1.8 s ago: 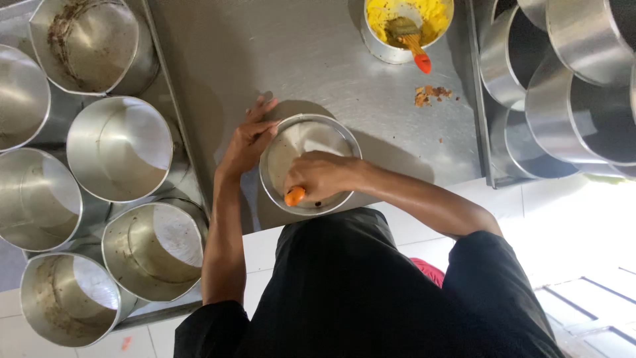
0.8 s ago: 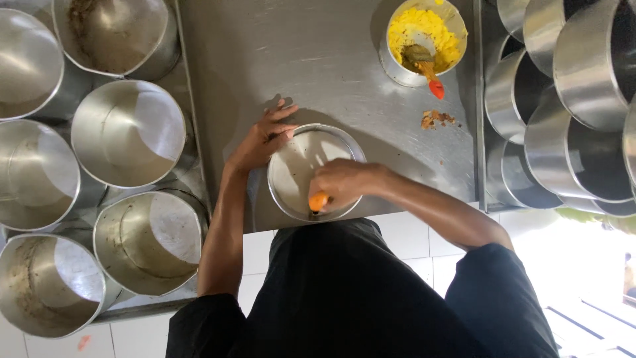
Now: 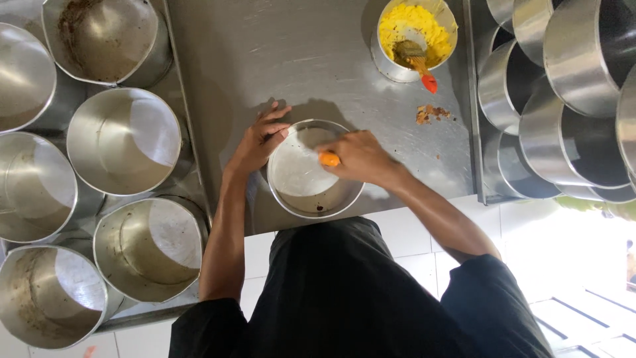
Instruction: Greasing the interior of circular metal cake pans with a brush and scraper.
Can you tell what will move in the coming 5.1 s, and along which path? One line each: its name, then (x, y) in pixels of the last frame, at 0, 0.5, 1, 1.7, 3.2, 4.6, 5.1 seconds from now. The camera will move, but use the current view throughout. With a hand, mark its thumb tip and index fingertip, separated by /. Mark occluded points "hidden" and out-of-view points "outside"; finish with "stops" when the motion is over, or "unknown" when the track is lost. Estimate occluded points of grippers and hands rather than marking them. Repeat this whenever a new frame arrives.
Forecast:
round metal cake pan: (316, 169) (314, 167) (315, 169) (310, 163) (293, 125) (286, 114) (340, 102)
metal scraper with orange handle: (322, 157) (316, 169) (328, 171) (359, 148) (317, 167) (349, 145) (364, 158)
left hand: (286, 132)/(292, 127) (286, 132)/(291, 127) (286, 136)/(270, 130) (268, 152)/(262, 126) (271, 149)/(249, 115) (270, 169)/(225, 137) (322, 164)/(290, 132)
right hand: (326, 160)/(318, 156) (316, 180)/(301, 168) (324, 184)/(319, 170) (364, 166)/(357, 144) (317, 181)/(317, 165) (351, 161)/(350, 144) (369, 169)/(364, 152)

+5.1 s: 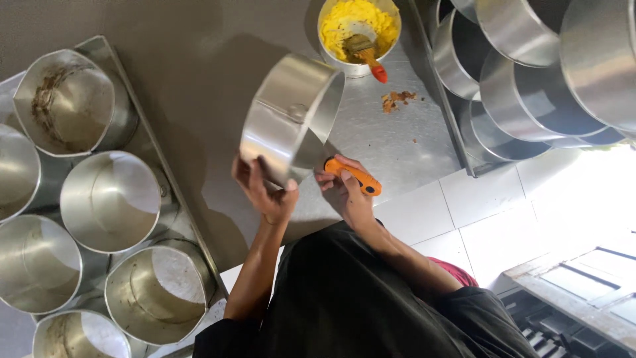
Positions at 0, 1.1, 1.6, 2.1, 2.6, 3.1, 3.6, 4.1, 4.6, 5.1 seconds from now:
round metal cake pan: (292, 119) (247, 116) (253, 130) (252, 138) (255, 141) (268, 147) (268, 149) (270, 148) stops
metal scraper with orange handle: (330, 165) (429, 143) (454, 146) (438, 171) (427, 133) (417, 133) stops
pastry brush with red-orange handle tip: (368, 56) (368, 56) (368, 56) (368, 56) (368, 56) (368, 56) (359, 58) (358, 39) (382, 22) (292, 150)
left hand: (292, 181)/(252, 160) (226, 168)/(185, 151) (218, 175)/(207, 162) (216, 180)/(204, 167) (222, 177)/(210, 158) (233, 173)/(224, 158) (233, 172)/(228, 157) (238, 171)/(226, 158) (241, 170)/(225, 158) (243, 177)/(231, 154)
right hand: (346, 173)/(338, 157) (429, 158)/(436, 143) (459, 157)/(464, 146) (459, 186)/(450, 172) (447, 153)/(423, 145) (389, 131)/(415, 100) (365, 76)/(359, 56) (362, 47)/(351, 32) (396, 18)/(390, 13) (306, 163)/(290, 157)

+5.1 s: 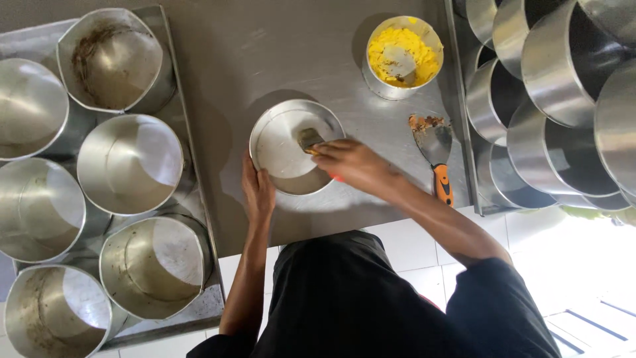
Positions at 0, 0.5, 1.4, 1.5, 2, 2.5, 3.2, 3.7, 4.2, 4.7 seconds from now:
round metal cake pan: (297, 147) (296, 149) (297, 149) (298, 148) (296, 146) (298, 145) (296, 151) (299, 154) stops
pastry brush with red-orange handle tip: (320, 152) (319, 172) (324, 167) (322, 160) (299, 141) (279, 139) (298, 130) (283, 156) (321, 159) (301, 146)
right hand: (330, 167)/(316, 158) (324, 185)/(312, 180) (323, 174)/(320, 175) (326, 165)/(325, 168) (299, 152)/(293, 141) (278, 136)/(269, 131) (299, 129)/(290, 128) (285, 148)/(278, 151) (315, 165)/(325, 170) (305, 161)/(304, 158)

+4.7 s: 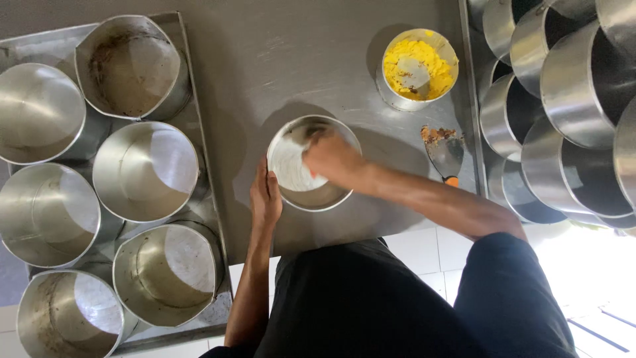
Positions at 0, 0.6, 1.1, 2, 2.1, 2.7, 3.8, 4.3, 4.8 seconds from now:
pastry brush with red-orange handle tip: (314, 152) (316, 149) (305, 167) (307, 159) (309, 152) (326, 147) (310, 145) (293, 161) (291, 160)
right hand: (318, 167)/(317, 164) (335, 178)/(325, 167) (314, 184)/(319, 177) (310, 148)/(297, 146) (315, 142)/(304, 137) (344, 142)/(328, 137) (306, 148)/(297, 139) (294, 157)/(283, 154) (289, 159)/(282, 159)

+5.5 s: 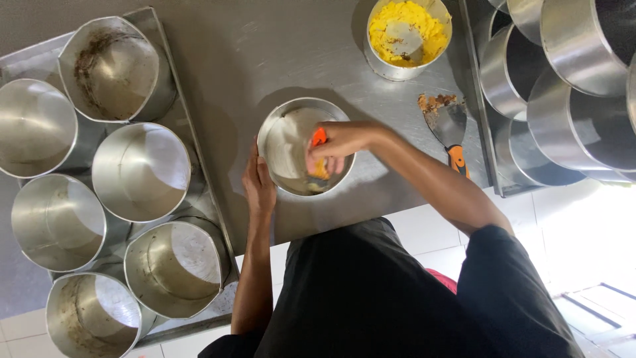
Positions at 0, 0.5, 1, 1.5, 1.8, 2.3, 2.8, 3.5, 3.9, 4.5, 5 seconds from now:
round metal cake pan: (306, 146) (307, 147) (307, 129) (306, 140) (308, 150) (310, 150) (311, 147) (308, 148) (305, 148) (302, 147) (294, 144)
pastry brush with red-orange handle tip: (319, 162) (348, 141) (345, 151) (326, 176) (339, 170) (332, 148) (323, 131) (321, 166) (319, 155) (326, 174) (308, 177)
left hand: (260, 156)/(257, 139) (290, 186)/(289, 196) (280, 165)/(274, 169) (278, 150)/(243, 120) (284, 163)/(270, 128) (292, 150)/(275, 119) (298, 143)/(274, 120) (287, 152)/(268, 128) (287, 160)/(265, 135) (279, 170)/(258, 143) (265, 168)/(244, 142)
right hand: (310, 158)/(309, 169) (347, 149)/(337, 145) (351, 152)/(342, 149) (338, 174)/(326, 172) (347, 158)/(336, 162) (342, 165)/(330, 159) (327, 162)/(322, 147) (316, 163)/(310, 171) (329, 155)/(319, 157) (330, 191)/(317, 193) (311, 196)/(296, 195)

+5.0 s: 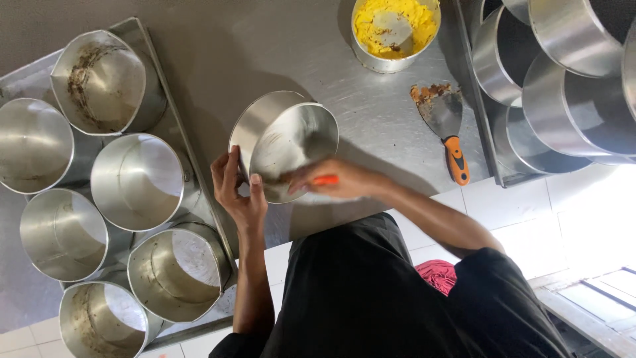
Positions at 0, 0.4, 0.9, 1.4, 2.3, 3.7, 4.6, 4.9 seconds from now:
round metal cake pan: (284, 147) (286, 145) (279, 139) (274, 136) (281, 138) (281, 144) stops
pastry brush with red-orange handle tip: (301, 180) (285, 164) (313, 121) (303, 129) (297, 163) (296, 157) (309, 182) (314, 157)
left hand: (256, 173)/(235, 147) (248, 175)/(232, 148) (244, 173)/(228, 151) (237, 159)/(220, 140) (252, 153)/(232, 134) (241, 162)/(229, 145) (238, 159)/(227, 145) (246, 160)/(231, 143)
right hand: (305, 198)/(290, 198) (284, 166)/(273, 163) (324, 115)/(318, 107) (310, 145)/(303, 142) (306, 178)/(305, 173) (302, 171)/(290, 170) (313, 194)/(303, 193) (319, 166)/(310, 166)

